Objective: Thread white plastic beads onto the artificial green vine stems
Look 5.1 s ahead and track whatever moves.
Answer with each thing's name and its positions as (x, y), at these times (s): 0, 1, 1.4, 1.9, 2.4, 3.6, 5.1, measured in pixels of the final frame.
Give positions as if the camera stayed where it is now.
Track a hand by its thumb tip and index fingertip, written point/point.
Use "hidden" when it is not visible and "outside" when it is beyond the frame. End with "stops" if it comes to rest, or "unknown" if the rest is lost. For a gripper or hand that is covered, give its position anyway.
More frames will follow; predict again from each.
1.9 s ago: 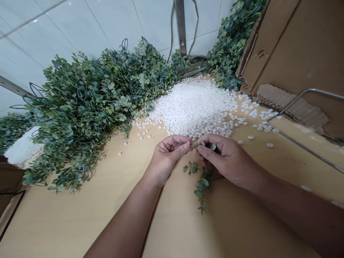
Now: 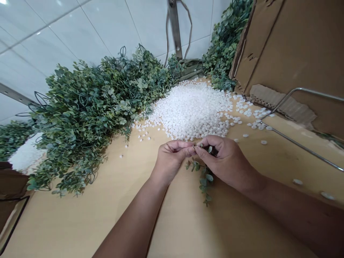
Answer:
green artificial vine sprig: (204, 172) (220, 168) (205, 177) (196, 175) (195, 170) (204, 173) (206, 176)
left hand: (201, 149)/(194, 146) (198, 155)/(199, 159) (195, 157)/(195, 167) (191, 154)/(191, 167) (189, 151)/(191, 160) (174, 142)/(178, 140) (199, 149)/(194, 149)
right hand: (196, 148)/(195, 154) (246, 130)/(237, 165) (197, 159)/(202, 154) (193, 165)/(196, 170) (190, 157)/(194, 165) (190, 157)/(199, 166) (189, 160)/(193, 164)

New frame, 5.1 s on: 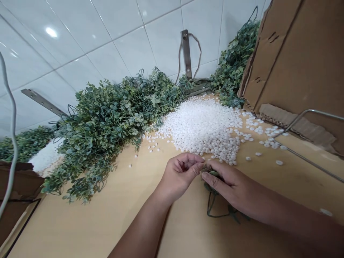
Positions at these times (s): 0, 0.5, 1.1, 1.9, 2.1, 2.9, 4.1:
green artificial vine sprig: (218, 195) (213, 183) (213, 181) stops
left hand: (210, 165)/(205, 164) (206, 160)/(200, 156) (206, 164)/(203, 156) (208, 165)/(201, 159) (207, 165)/(202, 158) (207, 165)/(204, 158) (211, 167)/(203, 161)
right hand: (200, 175)/(203, 180) (204, 166)/(206, 175) (206, 164)/(210, 173) (207, 165)/(210, 175) (207, 165)/(207, 174) (207, 166)/(211, 175) (209, 167)/(216, 177)

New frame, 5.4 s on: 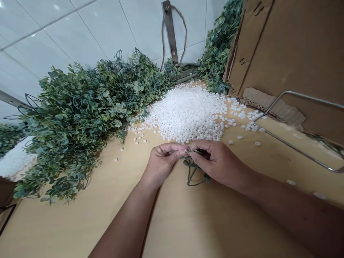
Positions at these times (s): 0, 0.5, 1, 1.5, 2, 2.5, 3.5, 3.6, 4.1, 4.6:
green artificial vine sprig: (193, 164) (193, 158) (203, 154) (203, 156) (205, 158) (227, 180) (212, 183) stops
white plastic bead: (185, 150) (188, 140) (201, 135) hidden hidden hidden hidden hidden hidden hidden
left hand: (193, 152)/(189, 150) (189, 147)/(185, 142) (196, 150)/(197, 155) (197, 153)/(191, 156) (165, 144)/(167, 143) (138, 144)/(141, 142) (188, 152)/(185, 145) (188, 153)/(185, 146) (192, 154)/(188, 149) (190, 152)/(186, 147)
right hand: (191, 154)/(190, 161) (191, 145)/(192, 150) (199, 140)/(198, 143) (213, 127)/(213, 136) (201, 134)/(204, 142) (196, 146)/(197, 161) (189, 155)/(193, 165) (189, 156)/(194, 166) (191, 154)/(203, 165) (191, 154)/(194, 166)

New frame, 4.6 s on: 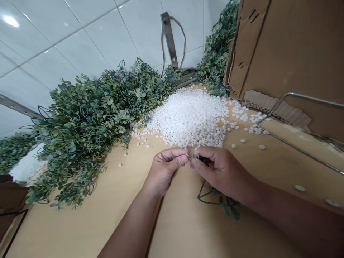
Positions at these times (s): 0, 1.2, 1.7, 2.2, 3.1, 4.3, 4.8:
green artificial vine sprig: hidden hidden hidden hidden (182, 119) (197, 169) (193, 164)
left hand: (192, 158)/(188, 152) (191, 152)/(192, 152) (190, 151)/(192, 153) (199, 156)/(200, 160) (192, 150)/(192, 153) (172, 146)/(173, 147) (174, 143)/(175, 149)

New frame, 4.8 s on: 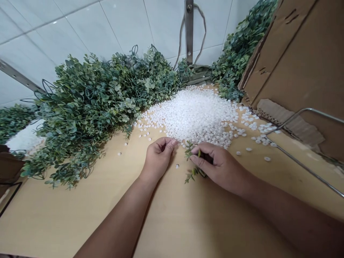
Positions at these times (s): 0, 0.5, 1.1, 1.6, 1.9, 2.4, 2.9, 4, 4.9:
green artificial vine sprig: (195, 165) (194, 160) (199, 158) (196, 158) (195, 158) (195, 158) (195, 159) (197, 155) (201, 163)
white plastic bead: hidden hidden (187, 150) (187, 151) (188, 152) hidden hidden (195, 141) (209, 172)
left hand: (178, 141)/(178, 146) (188, 148)/(187, 145) (193, 154)/(192, 149) (191, 155)/(191, 150) (191, 156)/(192, 150) (193, 154)/(191, 150) (193, 154)/(191, 152) (181, 145)/(181, 143) (186, 147)/(177, 144)
right hand: (191, 159)/(191, 165) (194, 154)/(192, 160) (195, 152)/(199, 160) (197, 154)/(199, 160) (198, 155)/(200, 162) (195, 156)/(196, 162) (193, 155)/(192, 162) (195, 151)/(192, 142) (207, 163)/(195, 166)

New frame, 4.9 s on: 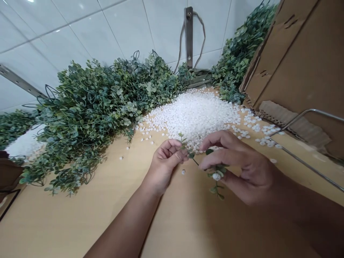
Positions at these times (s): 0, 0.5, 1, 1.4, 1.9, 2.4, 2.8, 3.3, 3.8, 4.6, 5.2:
green artificial vine sprig: (207, 166) (204, 147) (192, 157) (215, 154) (203, 172) (206, 165) (206, 164) stops
white plastic bead: (216, 176) (232, 127) (209, 159) (227, 149) (206, 155) (206, 155) (208, 155) (208, 156) (208, 156) (210, 152) (209, 153)
white plastic bead: (183, 172) (183, 172) (183, 172) (185, 167) (187, 161) (189, 154) (192, 156) (194, 156) hidden hidden hidden
left hand: (190, 150)/(181, 147) (179, 145)/(175, 139) (174, 145)/(170, 144) (188, 171)/(185, 166) (181, 159)/(180, 159) (195, 156)/(192, 150) (198, 157)/(194, 152) (200, 157)/(196, 153) (203, 158)/(200, 157) (200, 155)/(196, 153) (203, 156)/(199, 156)
right hand: (214, 166)/(201, 170) (219, 131)/(220, 143) (203, 189)/(187, 155) (207, 160)/(213, 169) (197, 159)/(203, 173) (197, 159)/(198, 168) (198, 158)/(200, 168) (198, 159)/(200, 167) (198, 159)/(199, 169) (197, 155)/(199, 165) (197, 156)/(197, 164)

